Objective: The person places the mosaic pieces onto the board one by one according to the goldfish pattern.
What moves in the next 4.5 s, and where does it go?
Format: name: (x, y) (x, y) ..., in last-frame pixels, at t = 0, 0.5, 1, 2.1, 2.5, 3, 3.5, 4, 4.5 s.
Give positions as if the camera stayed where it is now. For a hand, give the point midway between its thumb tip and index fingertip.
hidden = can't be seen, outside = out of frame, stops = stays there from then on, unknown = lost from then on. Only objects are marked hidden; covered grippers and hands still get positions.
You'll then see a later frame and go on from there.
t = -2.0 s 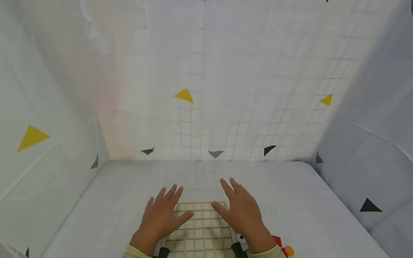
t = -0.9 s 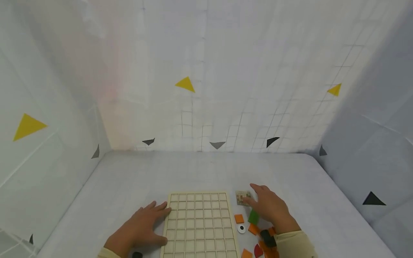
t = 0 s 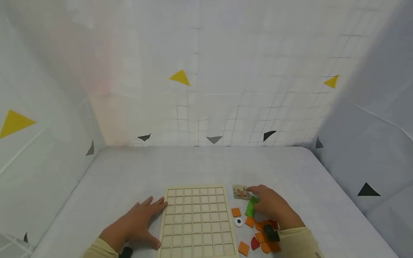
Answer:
green square tile: (255, 200) (255, 200) (257, 200) (256, 201) (243, 195) (222, 205) stops
right hand: (256, 200) (258, 203) (260, 204) (258, 203) (246, 196) (226, 205) (225, 207) (223, 209) (241, 191)

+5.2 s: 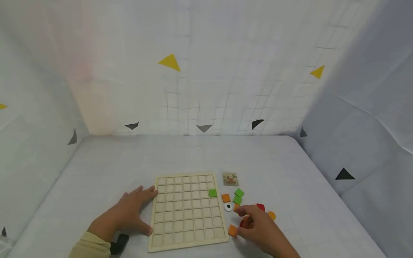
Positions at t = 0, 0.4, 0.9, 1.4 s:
right hand: (240, 220) (232, 234) (233, 235) (231, 225)

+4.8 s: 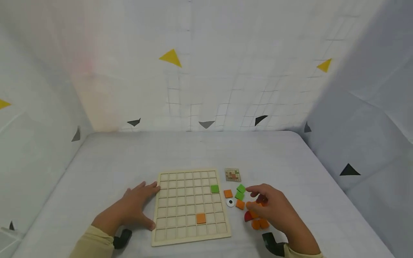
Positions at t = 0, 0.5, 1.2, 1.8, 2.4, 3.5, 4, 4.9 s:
red quarter-circle tile: (270, 214) (270, 214) (270, 214) (270, 214) (271, 214) (271, 212) (237, 206) (209, 217)
right hand: (250, 198) (273, 213) (272, 219) (270, 218) (270, 219) (270, 217) (238, 210) (211, 222)

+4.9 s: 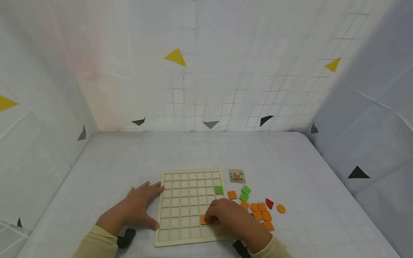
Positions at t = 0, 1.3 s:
right hand: (215, 223) (214, 215)

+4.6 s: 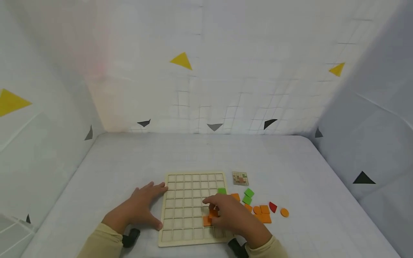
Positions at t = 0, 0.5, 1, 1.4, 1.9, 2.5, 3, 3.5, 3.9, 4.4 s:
right hand: (212, 213) (206, 210) (207, 211) (209, 208) (222, 206) (269, 214) (274, 220) (270, 223) (269, 229) (266, 228)

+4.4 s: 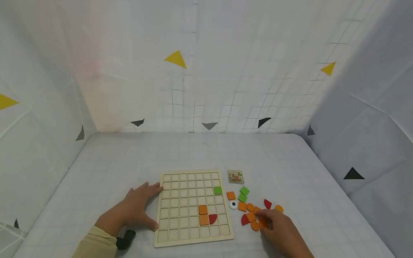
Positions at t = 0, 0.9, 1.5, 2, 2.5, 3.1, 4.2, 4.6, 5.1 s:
orange square tile: (263, 221) (237, 201) (205, 199) stops
right hand: (261, 225) (236, 202) (206, 202) (203, 200) (225, 191) (227, 205) (250, 211) (264, 215) (260, 213)

